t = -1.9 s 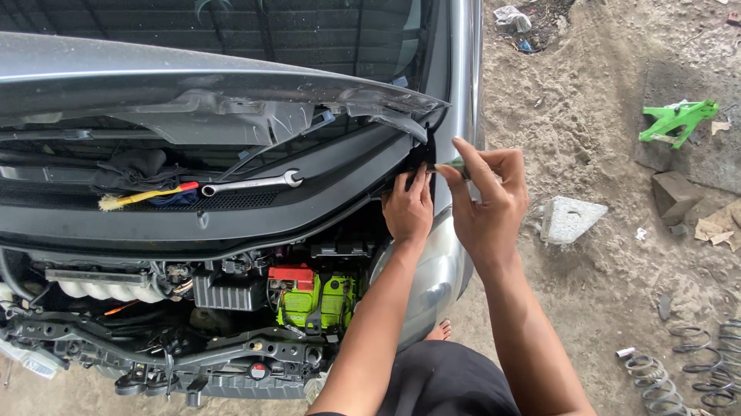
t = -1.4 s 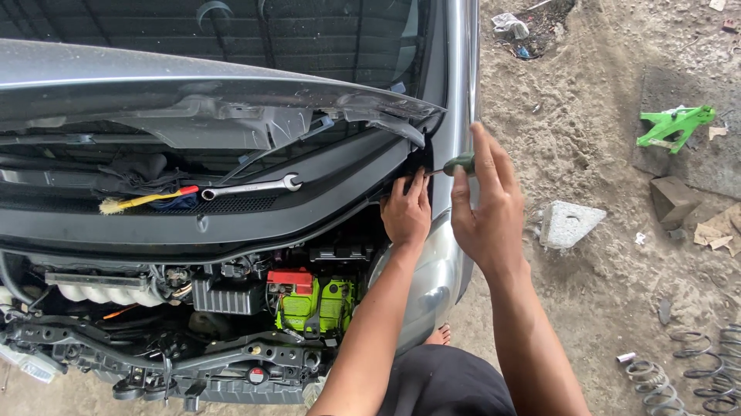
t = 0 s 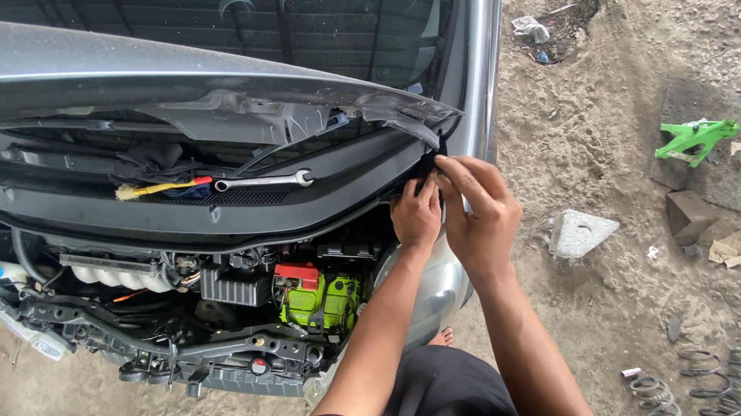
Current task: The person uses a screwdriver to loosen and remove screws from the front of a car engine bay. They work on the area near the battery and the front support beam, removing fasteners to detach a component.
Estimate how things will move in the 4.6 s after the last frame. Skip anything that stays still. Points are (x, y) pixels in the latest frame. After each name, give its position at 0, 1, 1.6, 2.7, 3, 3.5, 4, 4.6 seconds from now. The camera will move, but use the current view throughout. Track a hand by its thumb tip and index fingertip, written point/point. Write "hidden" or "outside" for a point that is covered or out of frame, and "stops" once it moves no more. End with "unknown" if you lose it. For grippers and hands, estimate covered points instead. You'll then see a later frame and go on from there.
green-handled screwdriver: (441, 173) (460, 176) (450, 181) (405, 325) (353, 364) (283, 334) (262, 315) (248, 311)
left hand: (436, 185)/(434, 175) (439, 183)/(437, 172) (436, 184)/(434, 175) (380, 265)/(374, 246) (346, 318)/(334, 304) (283, 296)/(264, 288) (285, 290)/(281, 285) (280, 289)/(273, 290)
right hand: (442, 174)/(436, 157) (472, 172)/(470, 138) (446, 180)/(448, 156) (408, 347)/(415, 317) (356, 380)/(361, 356) (286, 344)/(292, 327) (256, 315)/(267, 308) (248, 319)/(252, 306)

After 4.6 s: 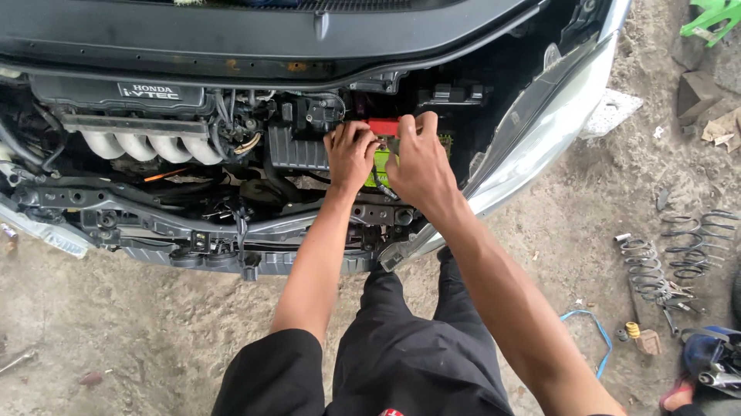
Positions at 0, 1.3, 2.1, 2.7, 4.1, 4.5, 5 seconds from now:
green-handled screwdriver: (393, 144) (380, 137) (377, 145) (381, 130) (365, 114) (366, 120) (386, 126)
left hand: (377, 143)/(372, 143) (373, 140)/(370, 137) (374, 144)/(371, 136) (374, 142)/(367, 138) (365, 146)/(367, 130) stops
right hand: (391, 155)/(400, 138) (371, 137)/(382, 124) (369, 163)/(380, 143) (370, 117)/(387, 124) (355, 113)/(365, 104) (355, 116)/(368, 107) (382, 122)/(387, 121)

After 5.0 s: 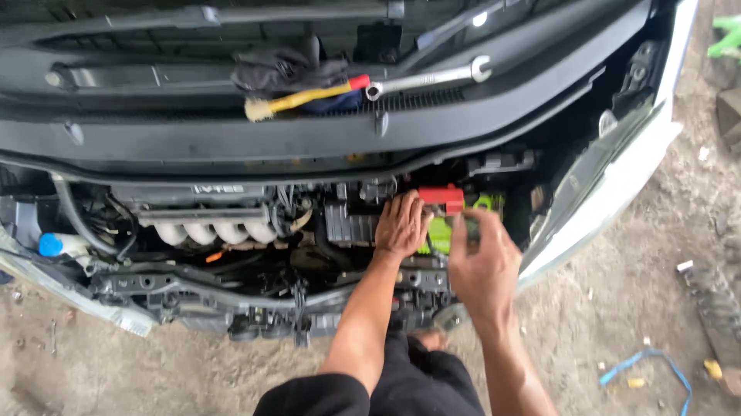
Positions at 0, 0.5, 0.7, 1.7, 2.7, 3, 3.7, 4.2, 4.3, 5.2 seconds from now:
green-handled screwdriver: (461, 222) (516, 280) (517, 309) (500, 331) (478, 296) (472, 294) (469, 298) (476, 310) (477, 306) (471, 305)
left hand: (430, 214)/(421, 203) (428, 225)/(427, 203) (429, 229)/(432, 219) (436, 287)/(436, 275) (445, 282)/(451, 267) (447, 281)/(450, 263) (446, 284)/(453, 263) stops
right hand: (456, 219)/(461, 216) (538, 284)/(540, 278) (540, 313)/(543, 309) (507, 341)/(513, 326) (469, 295)/(496, 289) (464, 302)/(486, 309) (457, 294)/(486, 301) (472, 318)/(484, 312) (484, 324)/(486, 313) (466, 309)/(481, 310)

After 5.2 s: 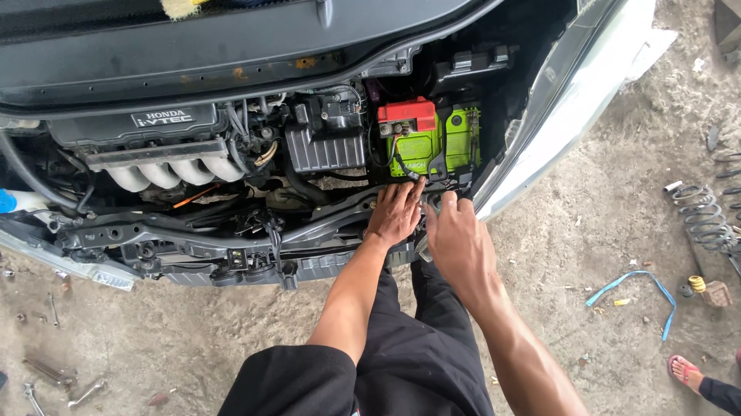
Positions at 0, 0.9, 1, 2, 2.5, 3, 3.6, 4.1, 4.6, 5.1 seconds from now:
green-handled screwdriver: (433, 207) (440, 210) (439, 215) (448, 217) (442, 203) (437, 194) (430, 199) (438, 202) stops
left hand: (417, 207)/(425, 179) (416, 208)/(425, 180) (417, 207)/(425, 180) (427, 191)/(417, 186) (423, 188)/(417, 187) stops
right hand: (427, 210)/(445, 212) (435, 213)/(454, 213) (438, 223)/(450, 213) (446, 225)/(456, 214) (439, 212)/(446, 201) (438, 188)/(448, 201) (434, 213)/(446, 197) (444, 215)/(447, 207) (450, 211)/(456, 198) (445, 206)/(448, 199)

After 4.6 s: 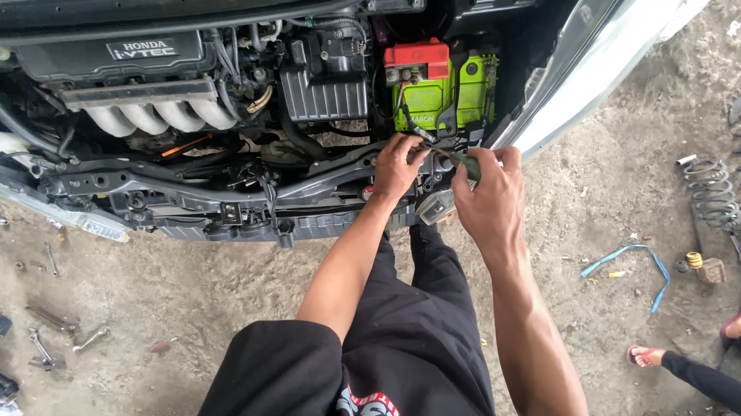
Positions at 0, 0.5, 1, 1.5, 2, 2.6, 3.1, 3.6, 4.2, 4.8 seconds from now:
green-handled screwdriver: (459, 159) (453, 158) (442, 138) (453, 140) (451, 146) (474, 205) (468, 203) (470, 191) stops
left hand: (428, 150)/(421, 144) (426, 147)/(422, 145) (428, 146)/(420, 146) (427, 145)/(421, 146) (426, 147)/(422, 144) (438, 187)/(433, 180) (442, 184)/(440, 179) stops
right hand: (464, 169)/(471, 154) (459, 163)/(462, 155) (441, 132)/(452, 137) (448, 135)/(464, 127) (443, 127)/(463, 136) (473, 210)/(479, 199) (462, 209)/(467, 202) (478, 181)/(488, 191) (476, 185)/(490, 192) (468, 190)/(488, 190)

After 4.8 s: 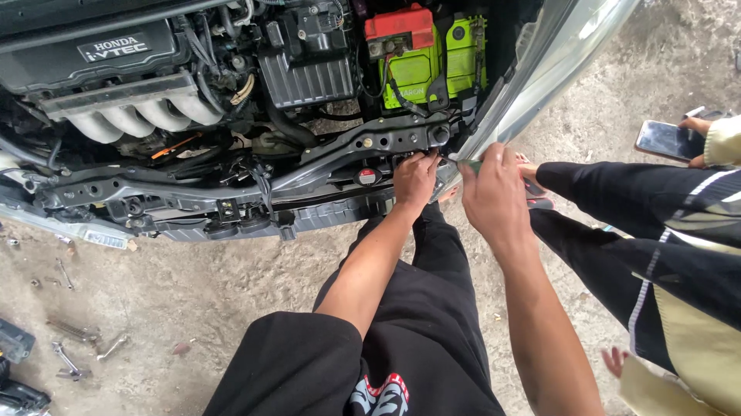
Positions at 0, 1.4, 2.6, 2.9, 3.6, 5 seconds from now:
green-handled screwdriver: (465, 166) (462, 165) (461, 170) (461, 169) (463, 168) (413, 205)
left hand: (439, 159)/(438, 152) (437, 159)/(436, 152) (436, 160)/(436, 155) (436, 160)/(436, 156) (437, 160)/(437, 155) (402, 188)/(401, 168)
right hand: (462, 164)/(483, 162) (462, 154)/(478, 165) (460, 179)/(481, 161) (454, 168)/(480, 162) (458, 159)/(474, 165) (410, 218)/(422, 200)

